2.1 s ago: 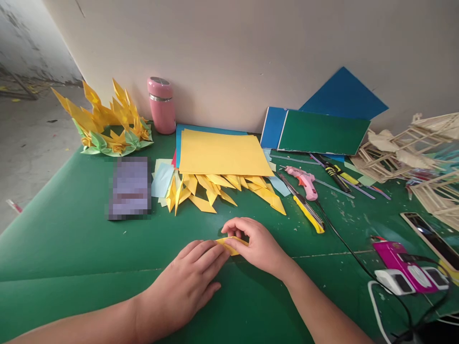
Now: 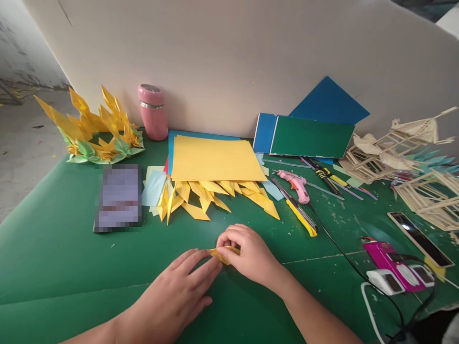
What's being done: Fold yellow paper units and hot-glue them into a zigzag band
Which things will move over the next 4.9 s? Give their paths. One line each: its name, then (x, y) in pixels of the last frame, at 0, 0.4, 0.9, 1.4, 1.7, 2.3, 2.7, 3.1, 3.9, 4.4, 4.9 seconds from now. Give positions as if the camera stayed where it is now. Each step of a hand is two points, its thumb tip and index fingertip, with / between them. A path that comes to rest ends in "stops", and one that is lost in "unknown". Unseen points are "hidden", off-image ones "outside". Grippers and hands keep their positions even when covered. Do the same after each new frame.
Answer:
left hand: (209, 288)/(224, 267) (210, 290)/(224, 265) (208, 291)/(230, 269) (205, 291)/(229, 273) (211, 290)/(220, 262) (216, 293)/(216, 265) (217, 291)/(216, 265) (215, 291)/(213, 263) (220, 290)/(215, 264) stops
right hand: (222, 247)/(222, 255) (222, 242)/(220, 250) (222, 242)/(219, 249) (222, 243)/(220, 250) (220, 246)/(219, 252) (220, 246)/(216, 252) (219, 249)/(215, 255) (219, 251)/(214, 255) (222, 250)/(215, 255) (233, 243)/(223, 248) (231, 244)/(230, 253)

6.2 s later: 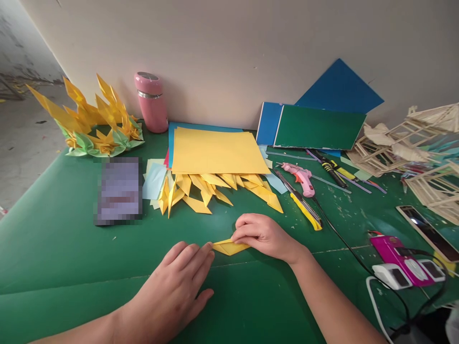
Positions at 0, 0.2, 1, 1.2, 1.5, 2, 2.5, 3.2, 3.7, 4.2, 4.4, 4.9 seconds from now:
small folded yellow paper petal: (230, 247) (231, 247) (220, 243) (217, 243) (214, 247) (215, 245) (215, 245) (213, 246) (217, 245) (222, 239) (223, 240) (213, 240)
left hand: (218, 284)/(216, 257) (218, 285)/(216, 258) (209, 264)/(214, 257) (208, 260)/(215, 257) (201, 267)/(216, 262) (210, 250)/(211, 256) (205, 244)/(206, 254) (204, 242)/(207, 246) (207, 243)/(208, 253) (208, 250)/(204, 255) (208, 241)/(206, 253) (203, 239)/(206, 248)
right hand: (235, 237)/(231, 245) (242, 233)/(231, 243) (224, 252)/(218, 246) (220, 253)/(215, 252) (222, 245)/(221, 253) (216, 249)/(217, 255) (218, 248)/(221, 252) (219, 242)/(218, 247) (220, 238)/(213, 245) (234, 234)/(215, 234) (232, 240)/(215, 236) (218, 231)/(214, 243)

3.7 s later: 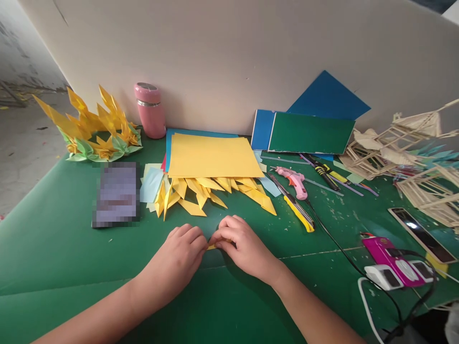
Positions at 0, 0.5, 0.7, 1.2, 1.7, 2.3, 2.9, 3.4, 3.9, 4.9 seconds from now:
small folded yellow paper petal: (212, 247) (217, 242) (217, 242) (207, 241) (193, 215) (176, 214) (179, 220) (181, 226) (172, 223) (171, 222)
left hand: (201, 245)/(203, 255) (202, 252)/(199, 257) (203, 243)/(201, 255) (197, 240)/(201, 250) (182, 225)/(179, 233) (158, 217)/(163, 215) (170, 236)/(160, 235) (169, 234)/(169, 235) (168, 202)/(170, 205) (175, 208)/(174, 196)
right hand: (215, 240)/(208, 247) (229, 236)/(210, 236) (226, 242)/(209, 238) (212, 233)/(208, 244) (218, 207)/(211, 198) (188, 241)/(180, 222) (181, 225)/(186, 212) (182, 220)/(183, 225) (187, 219)/(180, 216) (244, 188)/(241, 179)

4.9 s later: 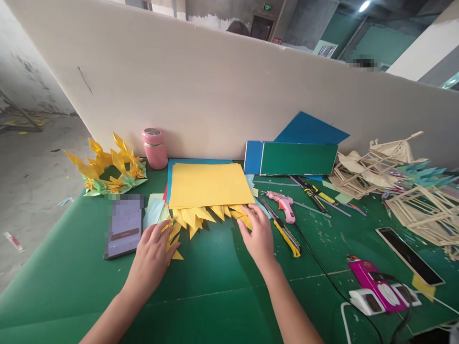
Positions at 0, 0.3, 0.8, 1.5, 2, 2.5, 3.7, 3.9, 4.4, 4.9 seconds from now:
bunch of folded yellow paper units: (242, 216) (248, 222) (249, 220) (247, 219) (249, 238) (260, 256) (225, 282) (220, 280) (220, 274) (220, 274)
left hand: (177, 240)/(177, 228) (183, 238)/(180, 219) (209, 249)/(213, 232) (204, 237)/(205, 215) (204, 239)/(207, 220) (203, 233)/(209, 224) (176, 235)/(191, 214) (185, 236)/(204, 215) (178, 247)/(187, 235) (181, 247)/(189, 233)
right hand: (237, 219)/(235, 209) (217, 222)/(217, 204) (222, 219)/(218, 208) (217, 225)/(217, 207) (223, 257)/(224, 233) (237, 276)/(241, 250) outside/(207, 305) outside/(199, 300) (200, 233)/(188, 214) (206, 238)/(195, 224)

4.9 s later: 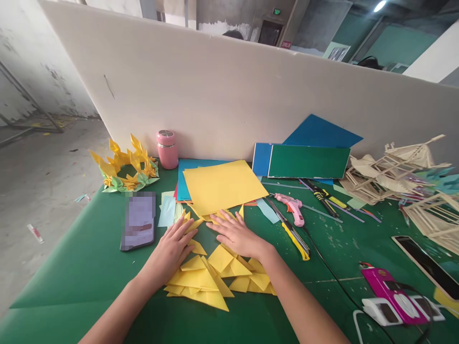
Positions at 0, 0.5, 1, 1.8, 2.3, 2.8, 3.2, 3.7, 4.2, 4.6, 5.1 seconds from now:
bunch of folded yellow paper units: (229, 271) (229, 271) (229, 271) (223, 270) (220, 270) (224, 251) (228, 235) (233, 233) (241, 237) stops
triangular folded yellow paper unit: (201, 285) (201, 285) (201, 285) (202, 288) (204, 289) (215, 274) (213, 255) (198, 268) (186, 273) (190, 264) (190, 270)
triangular folded yellow paper unit: hidden hidden hidden hidden hidden hidden hidden hidden (212, 263) (245, 228) (233, 264)
left hand: (191, 243)/(199, 231) (191, 227)/(196, 220) (189, 226)/(195, 219) (200, 309)/(212, 269) (188, 289)/(213, 274) (192, 265)/(220, 253) (213, 261)/(223, 244) (192, 269)/(206, 262) (179, 274)/(193, 272) (188, 268)/(195, 267) (194, 273)/(199, 264)
right hand: (215, 236)/(205, 222) (219, 218)/(209, 212) (199, 217)/(189, 212) (232, 297)/(223, 262) (234, 283)/(222, 267) (253, 258)/(234, 247) (241, 239)/(236, 231) (235, 241)/(228, 232) (216, 267)/(208, 250) (258, 228)/(260, 229) (237, 268)/(233, 258)

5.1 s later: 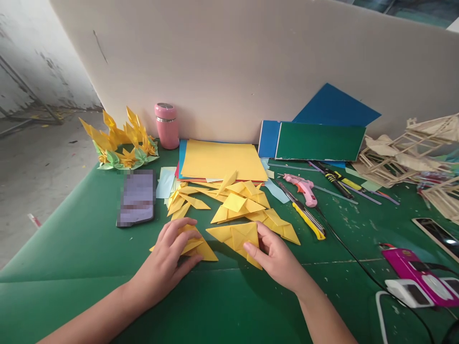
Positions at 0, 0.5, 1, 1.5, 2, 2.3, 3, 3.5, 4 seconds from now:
triangular folded yellow paper unit: (240, 239) (233, 241) (233, 246) (230, 258) (229, 259) (228, 260) (229, 258) (226, 258) (225, 257)
left hand: (195, 249)/(200, 239) (196, 255)/(192, 261) (190, 252)/(195, 264) (194, 254)/(196, 264) (198, 255)/(201, 261) (200, 254)/(205, 257) (203, 257)/(206, 260) stops
right hand: (244, 242)/(239, 233) (230, 250)/(234, 229) (230, 242)/(232, 232) (224, 250)/(223, 250) (219, 252)/(212, 245) (219, 252)/(211, 248) (223, 248)/(219, 240) (221, 246)/(215, 246) (222, 244)/(216, 240)

